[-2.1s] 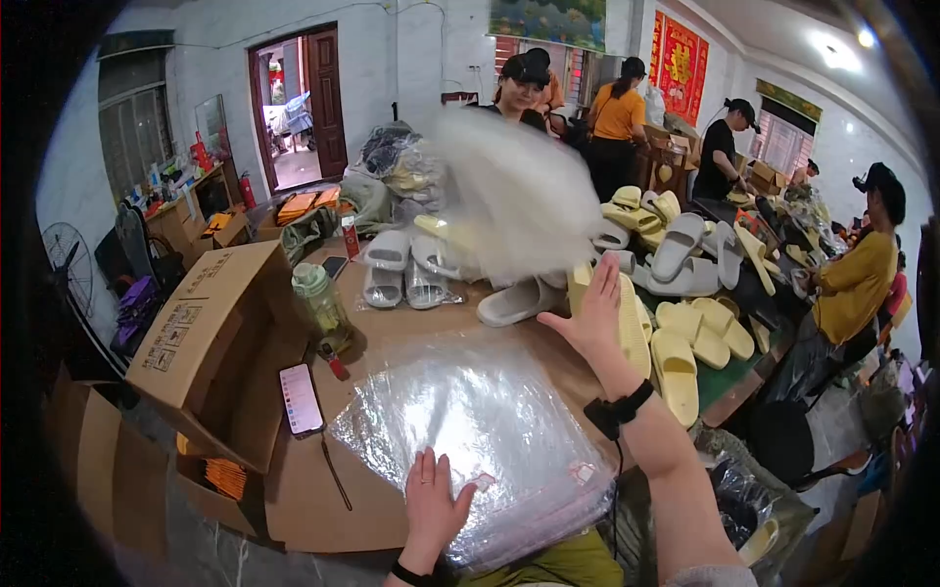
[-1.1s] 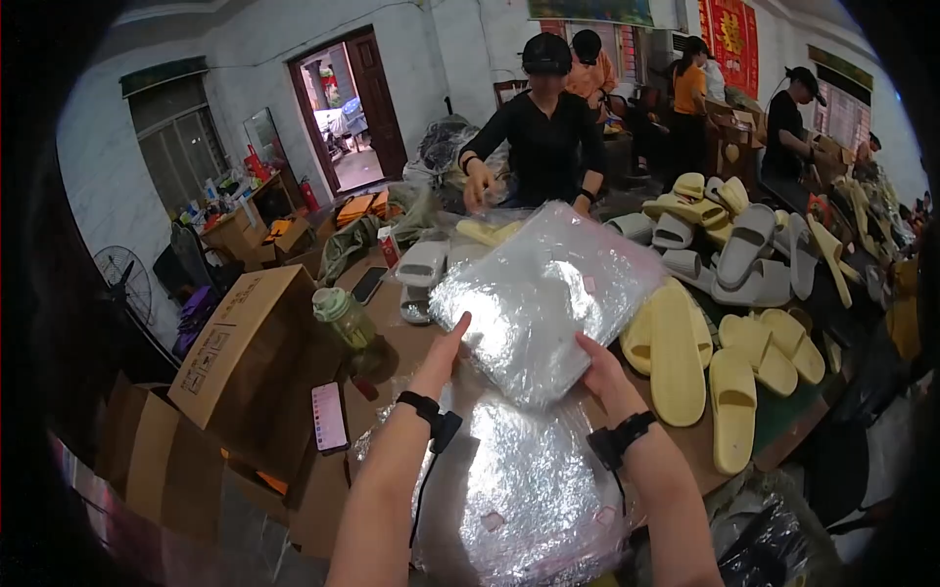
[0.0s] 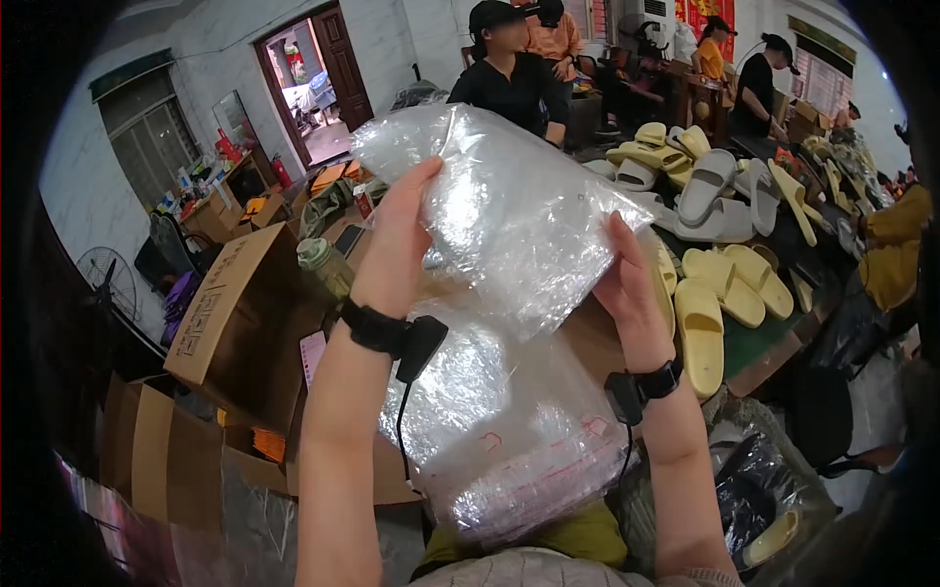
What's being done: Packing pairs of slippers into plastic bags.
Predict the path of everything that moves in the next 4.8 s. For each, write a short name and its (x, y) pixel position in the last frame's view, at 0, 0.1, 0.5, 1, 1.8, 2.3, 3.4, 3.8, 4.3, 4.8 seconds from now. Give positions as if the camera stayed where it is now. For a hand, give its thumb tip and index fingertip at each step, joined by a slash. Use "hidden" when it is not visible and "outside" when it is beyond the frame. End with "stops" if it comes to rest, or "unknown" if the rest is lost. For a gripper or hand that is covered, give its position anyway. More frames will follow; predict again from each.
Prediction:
stack of clear plastic bags: (507, 220) (511, 232) (497, 222) (496, 238) (498, 286) (496, 361) (489, 389) (493, 412) (510, 415) (498, 417)
left hand: (438, 159)/(449, 160) (421, 173)/(436, 173) (410, 182)/(426, 175) (426, 269)/(432, 270) (418, 341)/(468, 363) (392, 376)/(437, 368) (383, 334)/(393, 311) (423, 317)/(441, 298) (359, 351)/(362, 337) (436, 449)/(397, 418)
right hand: (615, 214)/(580, 205) (607, 231)/(580, 219) (585, 214)/(579, 196) (533, 265)/(534, 258) (542, 279)/(544, 266) (529, 366)/(533, 350) (602, 451)/(590, 429) (577, 470)/(563, 450) (647, 512)/(647, 511) (595, 414)/(614, 373)

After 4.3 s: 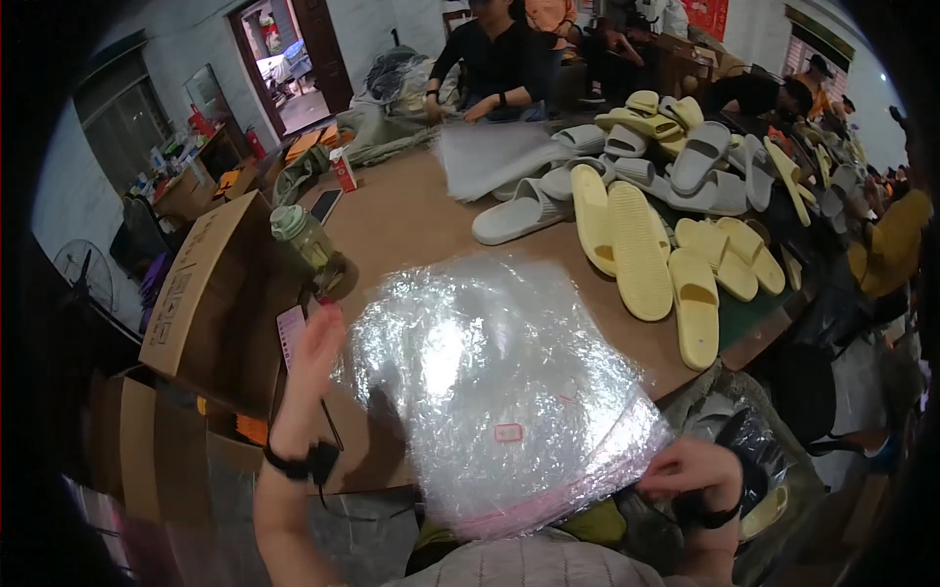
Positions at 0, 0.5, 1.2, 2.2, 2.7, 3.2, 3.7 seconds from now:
stack of clear plastic bags: (502, 389) (488, 390) (481, 372) (466, 361) stops
left hand: (336, 326)/(339, 310) (422, 427)/(379, 395) (399, 377)/(376, 350) (418, 388)/(372, 346) (460, 422)/(436, 378) stops
right hand: (647, 487)/(645, 487) (586, 385)/(604, 342) (559, 346)/(580, 330) (559, 341)/(577, 289) (518, 391)/(523, 352) stops

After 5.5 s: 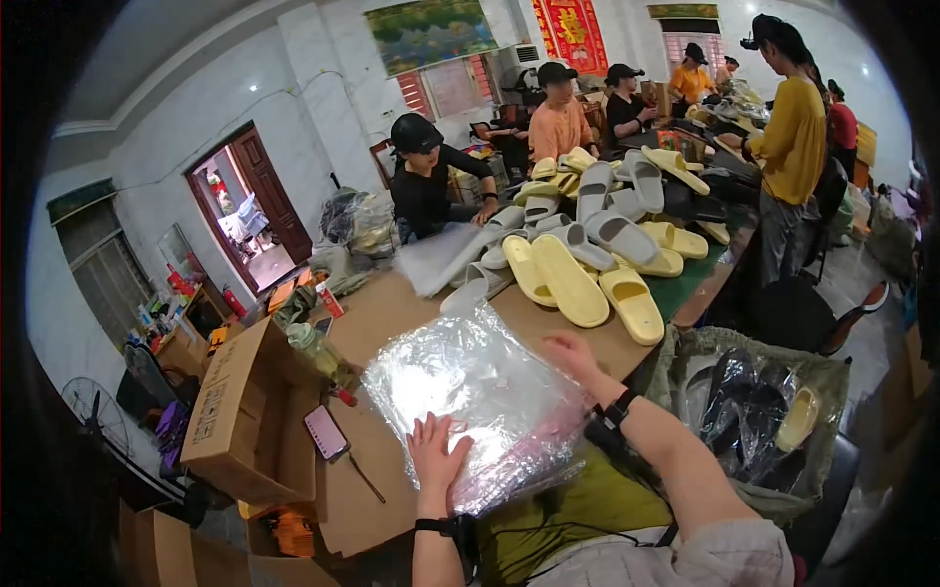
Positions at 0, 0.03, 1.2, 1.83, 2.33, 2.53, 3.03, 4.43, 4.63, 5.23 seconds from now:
pair of yellow slippers: (601, 292) (601, 292) (593, 266) (562, 302) (565, 332) (581, 259) (526, 272) (460, 409) (499, 369) (510, 381)
right hand: (546, 349)/(542, 341) (556, 335)/(554, 328) (609, 265)/(614, 261) (603, 286)/(606, 284) (598, 295)/(593, 299) (600, 236)/(595, 221) (501, 262)/(497, 243) (447, 390)/(458, 381) (475, 349)/(488, 349) (506, 383)/(494, 360)

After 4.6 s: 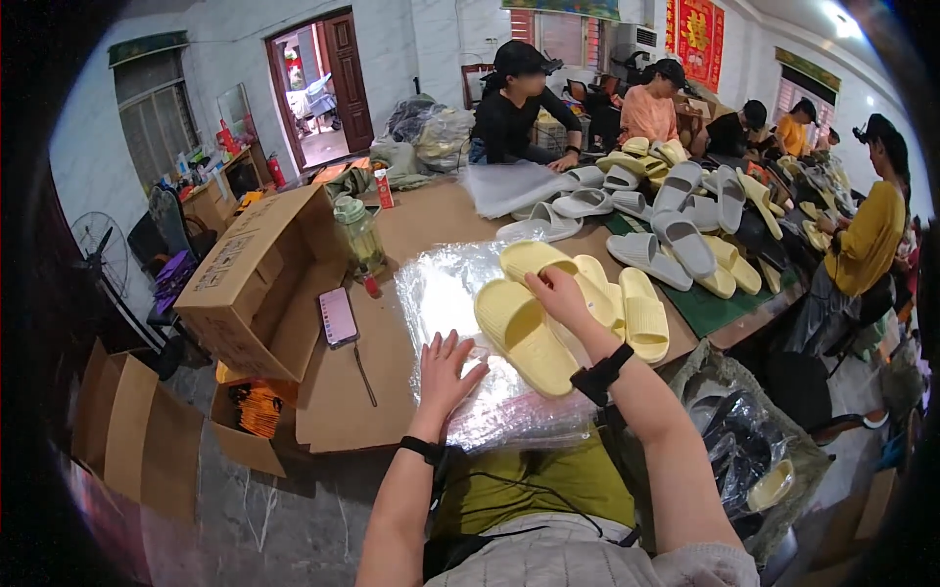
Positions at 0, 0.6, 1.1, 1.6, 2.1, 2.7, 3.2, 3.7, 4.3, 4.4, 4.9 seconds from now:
pair of yellow slippers: (538, 311) (541, 327) (533, 322) (546, 345) (651, 376) (621, 399) (562, 448) (581, 427) (540, 358) (538, 337) (544, 343)
clear plastic bag: hidden hidden hidden hidden (499, 341) (495, 341) (500, 337) (509, 346) (524, 346) (525, 342) (533, 346)
left hand: (483, 370)/(467, 345) (484, 369)/(468, 344) (479, 368)/(464, 343) (481, 370)/(465, 345) (492, 397)/(468, 343) (506, 392)/(500, 378) (491, 363)/(495, 365) (525, 387)/(525, 370) (558, 423)/(565, 400) (563, 432)/(571, 406) (461, 361)/(478, 333)
right hand: (522, 282)/(532, 288) (535, 329)/(532, 302) (529, 330)/(528, 305) (556, 343)/(561, 337) (663, 391)/(663, 386) (638, 410)/(648, 411) (585, 455)/(587, 441) (576, 433)/(585, 422) (538, 371)/(546, 349) (535, 354)/(544, 334) (560, 493)/(545, 470)

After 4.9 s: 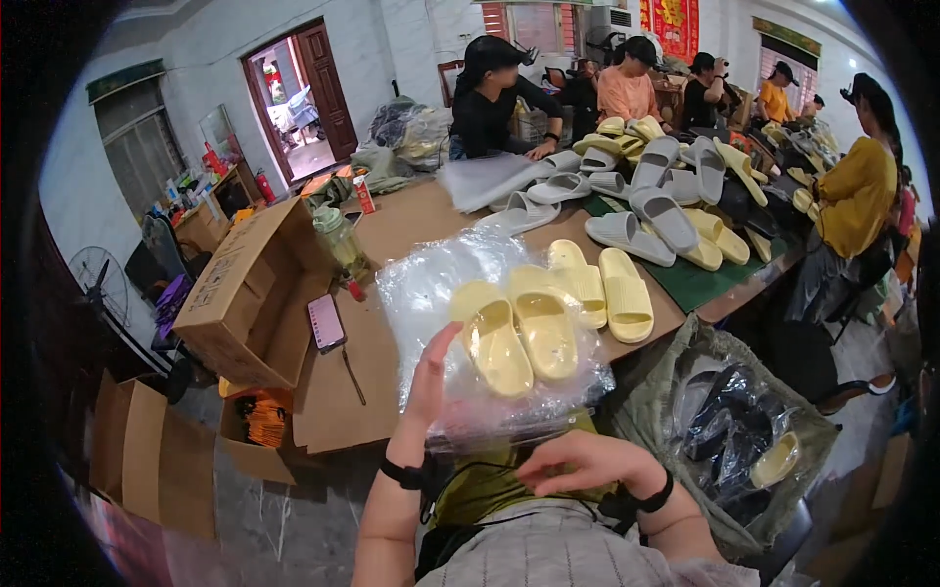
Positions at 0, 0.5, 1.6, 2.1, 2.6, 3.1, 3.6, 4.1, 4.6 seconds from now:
pair of yellow slippers: (517, 330) (511, 333) (750, 405) (676, 388) (684, 389) stops
pair of yellow slippers: (602, 289) (602, 289) (602, 289) (602, 289) (602, 289) (595, 289) (613, 306) (610, 270) (579, 292)
clear plastic bag: (507, 335) (503, 335) (754, 410) (675, 390) (685, 389) stops
left hand: (434, 354)/(453, 326) (453, 364)/(447, 337) (449, 364)/(439, 343) unknown
right hand: (540, 480)/(524, 457) (495, 335)/(523, 331) (757, 393)/(762, 393) (656, 395)/(662, 391) (656, 326)/(660, 320) (568, 306)/(588, 270) (585, 322)/(606, 285) (612, 245)/(632, 246) (564, 291)/(587, 278)

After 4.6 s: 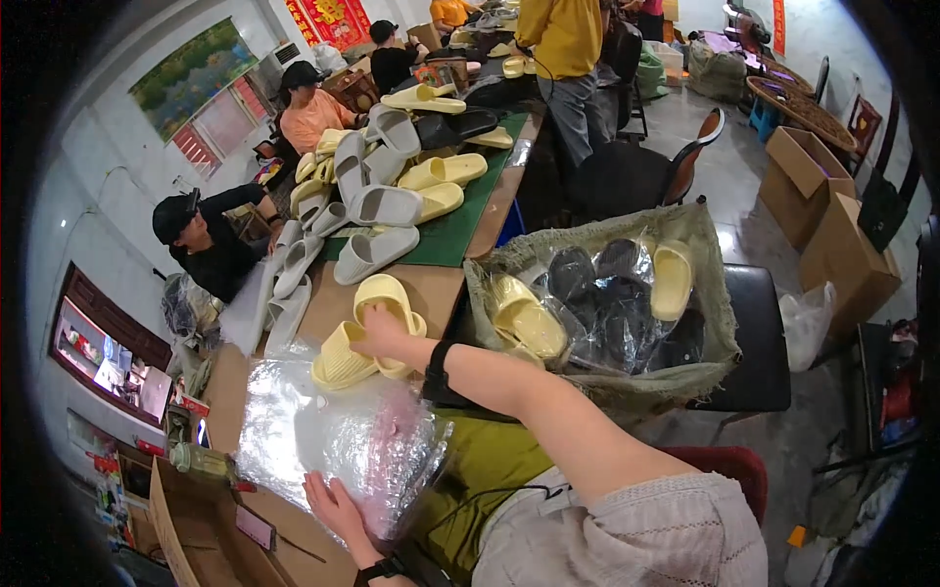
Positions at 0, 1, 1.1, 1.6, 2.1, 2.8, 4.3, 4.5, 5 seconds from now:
pair of yellow slippers: (369, 335) (371, 331) (364, 334) (368, 335) (373, 328) (390, 315) (411, 454) (422, 431) (417, 418)
clear plastic bag: (338, 440) (338, 440) (338, 440) (338, 440) (338, 440) (338, 440) (315, 440) (318, 445) (310, 447)
left hand: (333, 484)/(315, 476) (325, 485)/(309, 476) (324, 486)/(308, 478) (332, 486)/(314, 476) (340, 487)/(320, 480) (350, 483)/(326, 474) (332, 455)/(342, 446) (331, 458)/(336, 448) (331, 465)/(332, 448)
right hand: (354, 348)/(364, 318) (349, 349)/(355, 331) (355, 347)/(355, 332) (369, 327)/(370, 324) (367, 333)/(375, 316) (379, 321)/(387, 303) (432, 456)/(422, 443) (434, 439)/(435, 426) (427, 430)/(431, 419)

